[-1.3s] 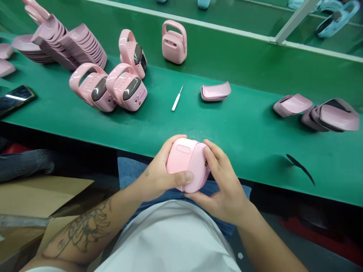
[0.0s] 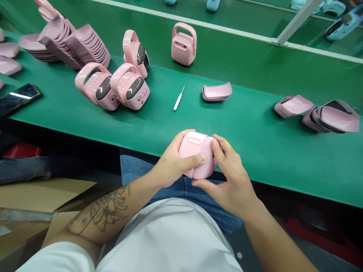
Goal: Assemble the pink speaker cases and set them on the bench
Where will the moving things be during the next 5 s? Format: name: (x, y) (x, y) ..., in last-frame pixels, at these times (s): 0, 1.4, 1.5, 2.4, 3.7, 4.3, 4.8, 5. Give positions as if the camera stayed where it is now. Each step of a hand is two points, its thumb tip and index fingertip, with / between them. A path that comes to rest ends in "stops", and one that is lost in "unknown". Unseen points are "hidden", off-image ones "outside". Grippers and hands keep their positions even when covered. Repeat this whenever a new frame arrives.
pink speaker case with handle: (197, 155) (189, 158) (189, 158) (185, 155) (201, 149) (204, 152) (207, 157) (208, 157)
left hand: (208, 155)/(195, 133) (205, 159)/(189, 137) (205, 158)/(189, 137) (196, 148)/(187, 135) (201, 153)/(194, 129) (204, 158)/(201, 131) (206, 165)/(199, 134) (203, 164)/(200, 132)
right hand: (191, 181)/(211, 139) (185, 177)/(199, 144) (185, 178)/(198, 146) (181, 179)/(193, 138) (224, 148)/(213, 134) (223, 157)/(215, 138) (228, 161)/(222, 141) (221, 168)/(221, 142)

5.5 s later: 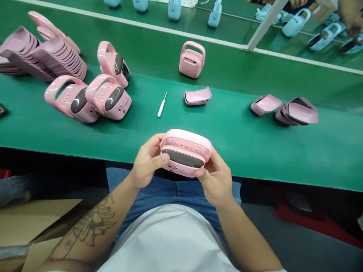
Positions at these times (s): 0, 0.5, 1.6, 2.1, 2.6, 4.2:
pink speaker case with handle: (185, 153) (172, 151) (182, 140) (204, 144) (229, 96) (269, 62)
left hand: (167, 152)/(176, 138) (142, 118)/(166, 136) (154, 125)/(176, 130) (204, 166)/(190, 127) (189, 104)/(187, 91) (226, 99)/(230, 94)
right hand: (196, 171)/(196, 141) (179, 175)/(188, 139) (214, 135)/(191, 131) (227, 136)/(208, 128) (245, 85)/(236, 96) unknown

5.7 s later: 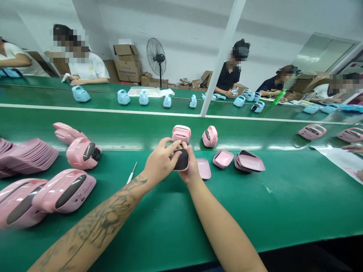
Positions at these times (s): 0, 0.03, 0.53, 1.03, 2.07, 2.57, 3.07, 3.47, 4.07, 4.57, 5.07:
pink speaker case with handle: (181, 134) (181, 134) (181, 134) (184, 134) (172, 211) (157, 258) (138, 237) (140, 243) (144, 261) (150, 256) (149, 252)
pink cover panel with black lining: (181, 159) (182, 159) (187, 153) (205, 146) (173, 185) (165, 206) (139, 239) (138, 255) outside outside outside
left hand: (179, 153)/(180, 143) (181, 152)/(182, 143) (192, 162)/(188, 140) (195, 138)/(175, 126) outside/(129, 222) outside/(111, 258) unknown
right hand: (190, 145)/(182, 143) (192, 144)/(182, 143) (201, 145)/(187, 145) (221, 144)/(205, 140) (188, 175)/(163, 177) (183, 196)/(156, 194) (133, 271)/(141, 216) outside/(139, 219) outside/(128, 253) outside/(131, 250) outside/(125, 252)

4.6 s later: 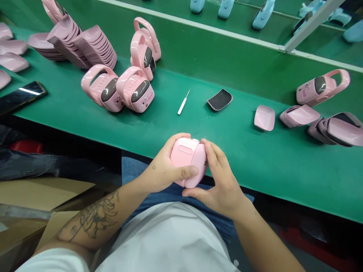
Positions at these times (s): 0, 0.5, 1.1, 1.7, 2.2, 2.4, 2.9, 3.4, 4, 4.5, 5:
pink speaker case with handle: (187, 162) (186, 160) (185, 161) (185, 163) (186, 163) (187, 162) (186, 162) (186, 152) (186, 150) (181, 163) (183, 143)
pink cover panel with black lining: (197, 166) (196, 164) (194, 165) (195, 167) (196, 167) (196, 167) (195, 166) (194, 156) (194, 154) (189, 165) (185, 149)
left hand: (200, 170)/(188, 138) (197, 167)/(188, 138) (197, 168)/(188, 140) (199, 171)/(189, 141) (200, 170)/(190, 142) (200, 169)/(190, 142) (200, 167)/(192, 142) (203, 151)/(189, 133) (200, 145)/(189, 133) (199, 172)/(186, 142) (170, 155)/(163, 115)
right hand: (182, 191)/(206, 142) (181, 189)/(203, 141) (180, 191)/(201, 141) (181, 191)/(202, 144) (183, 190)/(202, 147) (183, 188)/(202, 146) (182, 189)/(202, 144) (182, 184)/(195, 129) (184, 182)/(192, 126) (180, 182)/(190, 141) (210, 154)/(194, 133)

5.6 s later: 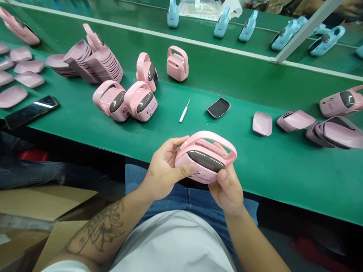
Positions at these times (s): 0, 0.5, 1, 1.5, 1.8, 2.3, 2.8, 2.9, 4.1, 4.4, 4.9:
pink speaker case with handle: (203, 159) (203, 162) (194, 163) (191, 162) (193, 157) (194, 156) (197, 163) (195, 166) (199, 163) (198, 163) (194, 161)
pink cover panel with black lining: (199, 172) (196, 178) (189, 178) (186, 173) (189, 170) (192, 170) (207, 172) (204, 173) (209, 170) (206, 170) (201, 171)
left hand: (198, 169)/(191, 139) (190, 162)/(193, 139) (168, 139)/(186, 146) unknown
right hand: (217, 171)/(208, 142) (210, 182)/(211, 150) (203, 181)/(204, 149) (198, 183)/(202, 150) (200, 175)/(203, 144) (201, 171)/(210, 143) (199, 177)/(205, 146) (196, 180)/(202, 145) (199, 176)/(204, 143) (196, 176)/(198, 141) (196, 178)/(196, 142)

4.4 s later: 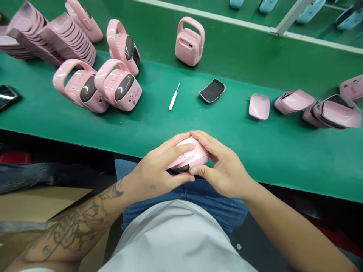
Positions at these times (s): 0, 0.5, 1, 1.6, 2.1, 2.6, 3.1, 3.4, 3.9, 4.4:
pink speaker case with handle: (189, 156) (185, 154) (212, 130) (191, 147) (187, 149) (180, 136) (181, 148) (189, 153) (191, 154) (184, 148)
pink cover panel with black lining: (199, 162) (192, 164) (210, 144) (189, 159) (186, 160) (170, 143) (166, 153) (184, 163) (186, 166) (176, 158)
left hand: (191, 170)/(198, 147) (184, 168)/(192, 148) (195, 161)/(190, 121) (193, 167)/(189, 127) (187, 166)/(184, 129) (161, 129)/(168, 115) (157, 126)/(174, 128) (171, 140)/(191, 135) (168, 129)/(193, 138) (153, 118)/(182, 131)
right hand: (187, 170)/(188, 131) (188, 172)/(187, 132) (229, 141)/(214, 125) (192, 161)/(194, 127) (182, 161)/(186, 132) (179, 155)/(201, 126) (180, 160)/(190, 133) (186, 166)/(193, 138) (183, 163)/(179, 139) (177, 168)/(188, 131)

